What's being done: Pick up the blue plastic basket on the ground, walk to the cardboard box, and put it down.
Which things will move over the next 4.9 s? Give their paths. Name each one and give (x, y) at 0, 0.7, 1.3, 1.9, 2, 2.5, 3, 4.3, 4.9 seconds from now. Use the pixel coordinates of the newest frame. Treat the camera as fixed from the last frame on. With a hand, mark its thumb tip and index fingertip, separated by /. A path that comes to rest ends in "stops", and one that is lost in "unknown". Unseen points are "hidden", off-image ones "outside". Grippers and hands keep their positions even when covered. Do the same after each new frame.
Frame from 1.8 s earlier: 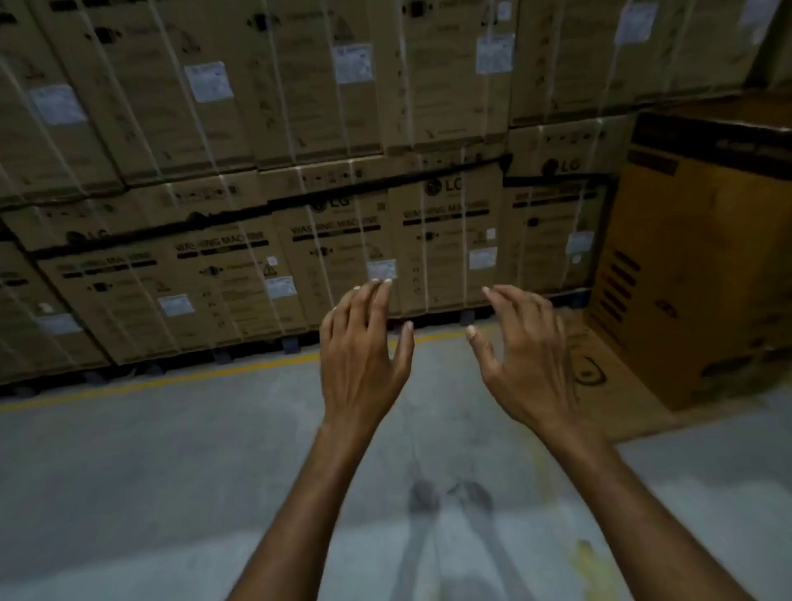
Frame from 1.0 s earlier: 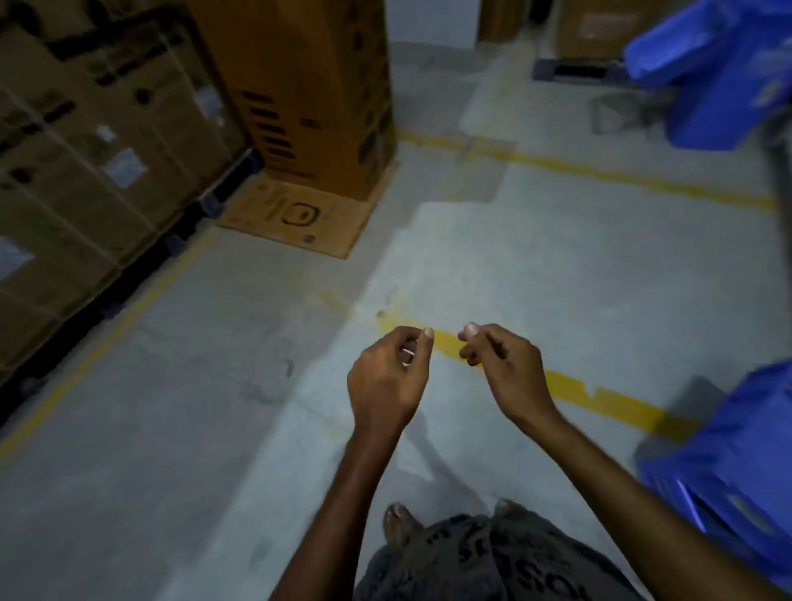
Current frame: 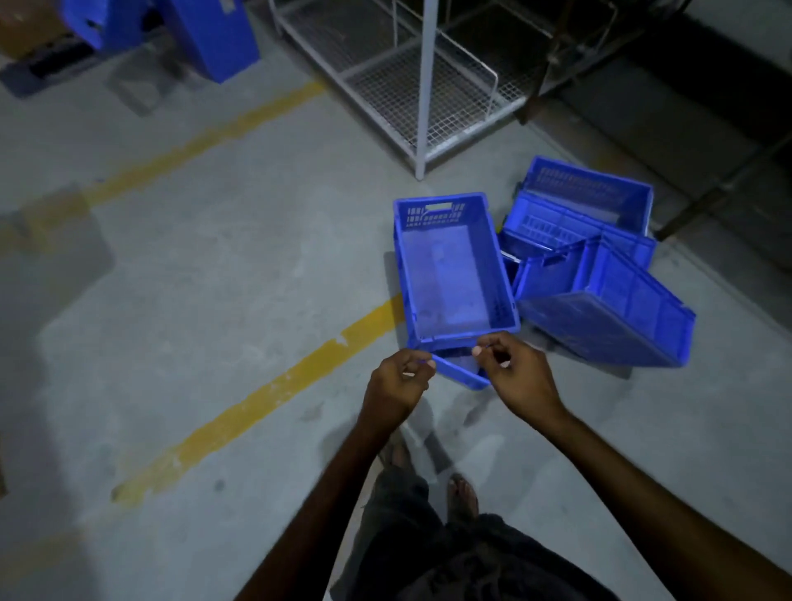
blue plastic basket with barcode label: (453, 270) (448, 263) (445, 257) (409, 303) (384, 331) outside outside outside outside
left hand: (435, 368)/(433, 366) (422, 299)/(420, 297) (419, 289)/(415, 285) (321, 280)/(290, 276) (275, 318)/(265, 319) outside outside unknown
right hand: (478, 351)/(480, 350) (482, 305)/(498, 297) (499, 262)/(493, 252) (457, 250)/(464, 252) (440, 279)/(444, 282) (228, 551)/(235, 545) outside outside outside

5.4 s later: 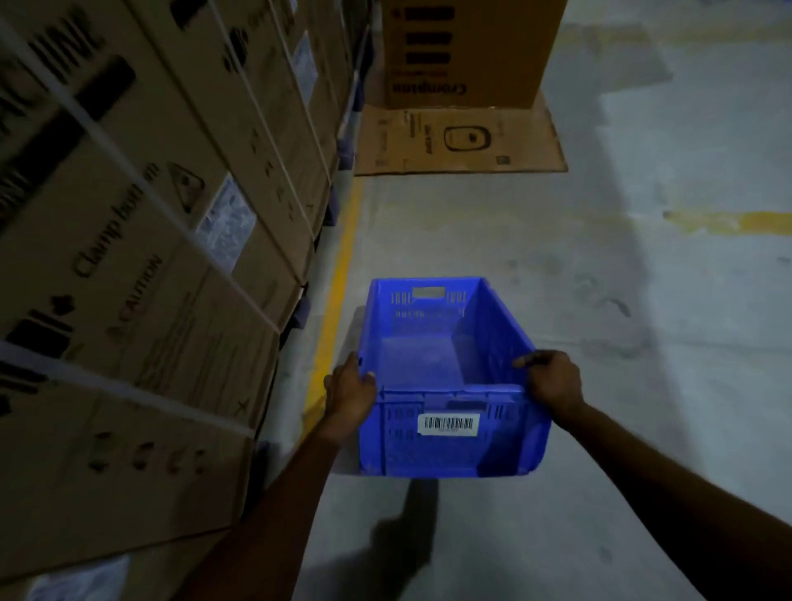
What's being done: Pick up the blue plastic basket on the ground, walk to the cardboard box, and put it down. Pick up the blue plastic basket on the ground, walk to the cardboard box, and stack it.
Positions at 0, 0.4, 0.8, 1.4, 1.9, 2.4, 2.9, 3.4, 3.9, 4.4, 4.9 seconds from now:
blue plastic basket with barcode label: (445, 375) (420, 331) (412, 320) (413, 320) (411, 307) (411, 307) (411, 307) (411, 307) hidden hidden hidden
left hand: (368, 374)/(357, 356) (360, 362)/(349, 340) (356, 357)/(345, 335) (360, 354)/(345, 334) (390, 360)/(381, 335) unknown
right hand: (536, 379)/(513, 368) (482, 366)/(481, 341) (466, 369)/(468, 344) (464, 364)/(469, 343) (489, 353)/(493, 343) unknown

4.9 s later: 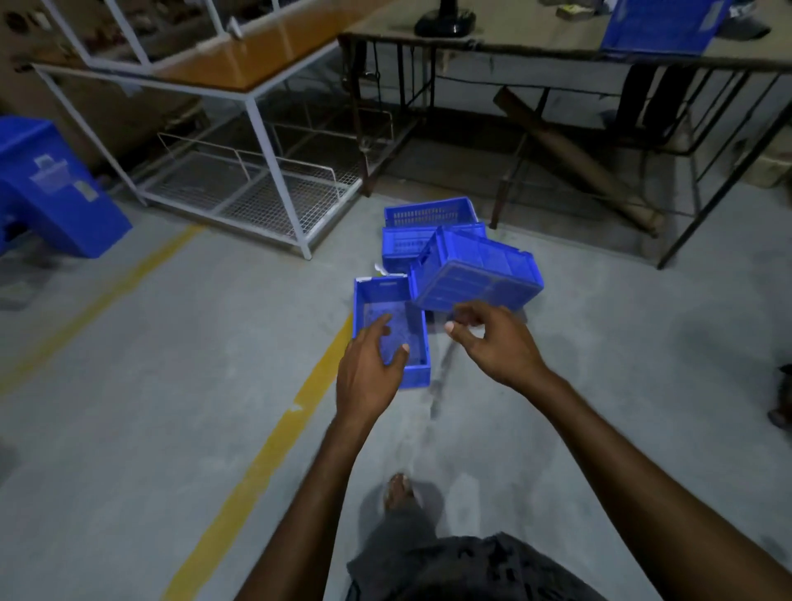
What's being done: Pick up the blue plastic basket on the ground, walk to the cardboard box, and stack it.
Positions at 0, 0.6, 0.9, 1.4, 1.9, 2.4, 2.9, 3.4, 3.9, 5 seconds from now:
deep blue slotted plastic basket: (475, 273) (475, 273) (475, 273) (475, 273) (474, 277) (486, 284) (511, 294) (503, 311) (449, 349) outside
left hand: (403, 339)/(387, 309) (411, 227)/(401, 215) (425, 207)/(417, 206) (439, 218)/(429, 221) (437, 248)/(435, 247) (452, 227)/(447, 232) (461, 241)/(454, 248) (454, 257)/(440, 268) (398, 319)/(380, 328) unknown
right hand: (448, 318)/(454, 306) (446, 212)/(449, 209) (447, 207)/(447, 206) (454, 222)/(454, 216) (440, 235)/(442, 226) (486, 240)/(489, 238) (550, 207)/(535, 200) (548, 213)/(543, 214) (503, 284)/(476, 267) outside

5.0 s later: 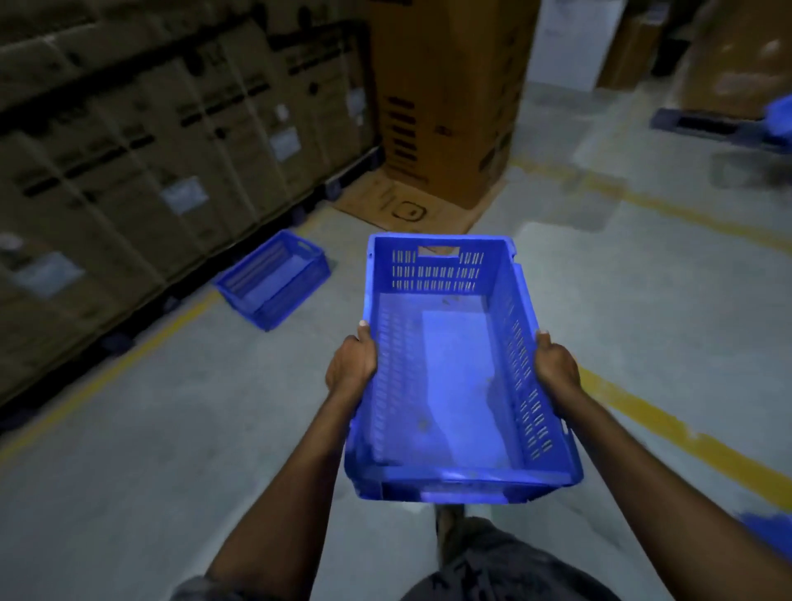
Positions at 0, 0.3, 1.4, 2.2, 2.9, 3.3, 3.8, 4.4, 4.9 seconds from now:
deep blue slotted plastic basket: (452, 369) (369, 340) (170, 270) (178, 273) (255, 257) (275, 254) (278, 256) (273, 258) (270, 258)
left hand: (358, 318)/(352, 343) (284, 303)/(274, 328) (75, 240)/(88, 235) (111, 221)/(137, 224) (197, 243)/(206, 231) (218, 241)/(227, 238) (219, 245)/(229, 242) (211, 253)/(217, 254) (209, 258)/(197, 262)
right hand: (538, 326)/(535, 353) (421, 271)/(432, 294) (184, 227)/(201, 216) (185, 256)/(193, 254) (233, 266)/(236, 260) (250, 268)/(251, 261) (249, 272)/(251, 267) (238, 273)/(242, 268) (228, 270)/(233, 275)

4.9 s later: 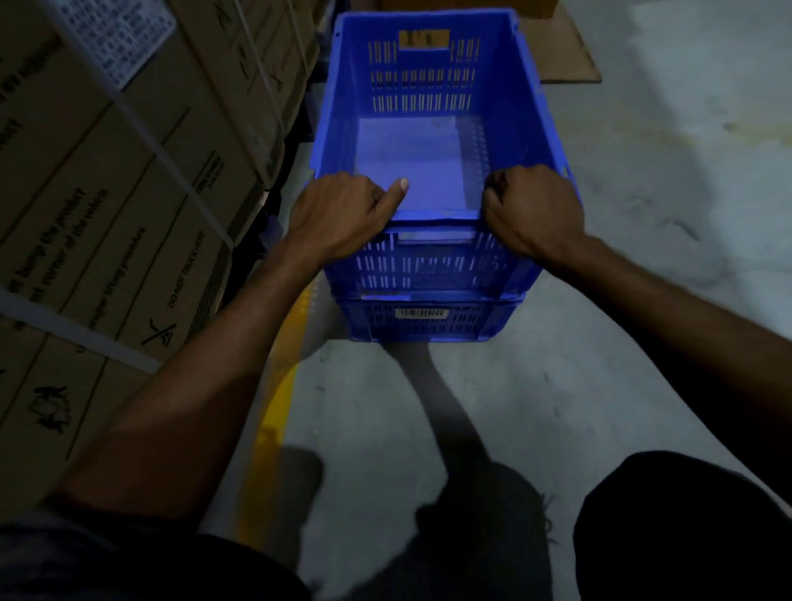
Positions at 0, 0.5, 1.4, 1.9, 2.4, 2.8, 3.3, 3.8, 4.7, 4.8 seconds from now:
deep blue slotted plastic basket: (433, 161) (437, 168) (422, 149) stops
left hand: (398, 182)/(352, 221) (401, 186)/(362, 221) outside unknown
right hand: (495, 187)/(503, 202) (500, 195)/(508, 211) outside unknown

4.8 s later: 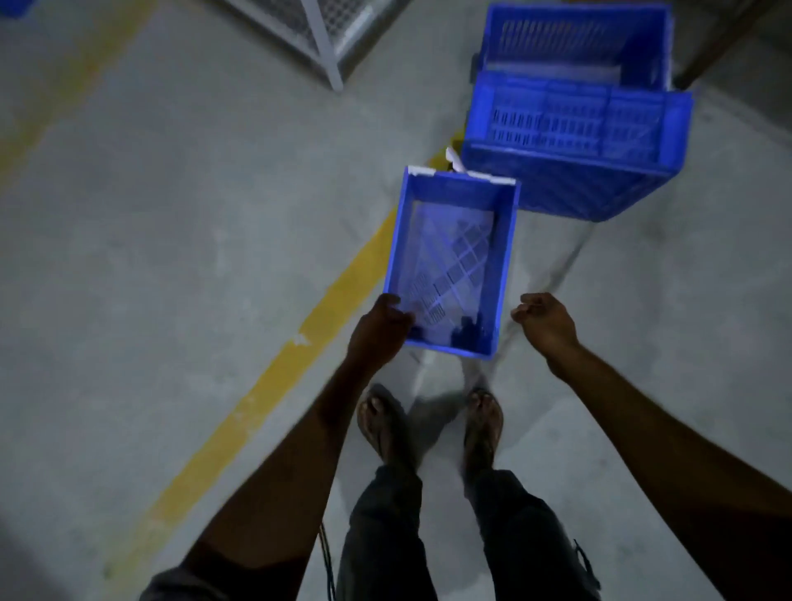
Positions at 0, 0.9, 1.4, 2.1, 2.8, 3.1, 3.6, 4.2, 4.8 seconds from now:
blue lattice-bottom basket with white tape: (452, 261) (463, 269) (426, 302) outside outside outside outside outside outside
left hand: (415, 317)/(402, 311) (406, 262)/(389, 268) (275, 229)/(249, 237) outside unknown
right hand: (513, 315)/(519, 303) (509, 296)/(519, 288) (554, 289)/(549, 291) outside unknown

